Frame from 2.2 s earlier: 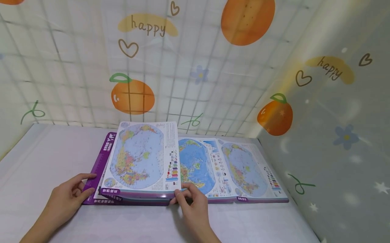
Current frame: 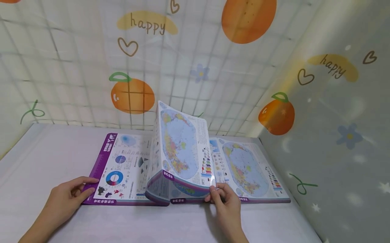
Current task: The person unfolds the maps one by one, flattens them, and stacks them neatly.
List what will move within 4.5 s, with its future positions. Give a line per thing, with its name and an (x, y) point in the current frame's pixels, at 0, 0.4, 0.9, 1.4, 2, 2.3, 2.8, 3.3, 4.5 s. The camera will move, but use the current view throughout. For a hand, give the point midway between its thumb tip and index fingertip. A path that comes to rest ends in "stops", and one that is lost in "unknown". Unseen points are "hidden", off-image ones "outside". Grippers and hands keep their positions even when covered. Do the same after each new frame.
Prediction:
tri-fold world map with purple border: (163, 159) (172, 159) (176, 159) (182, 159) (187, 160) (189, 159) (191, 159) (192, 161) (194, 163)
right hand: (222, 183) (233, 180) (243, 179) (255, 178) (264, 179) (267, 180) (272, 180) (277, 181) (289, 185)

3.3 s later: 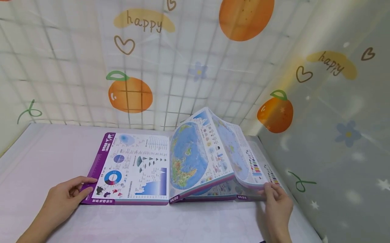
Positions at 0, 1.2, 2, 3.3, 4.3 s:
tri-fold world map with purple border: (191, 159) (193, 162) (194, 164) (193, 168) (193, 169)
right hand: (276, 179) (287, 183) (294, 185) (299, 189) (293, 192)

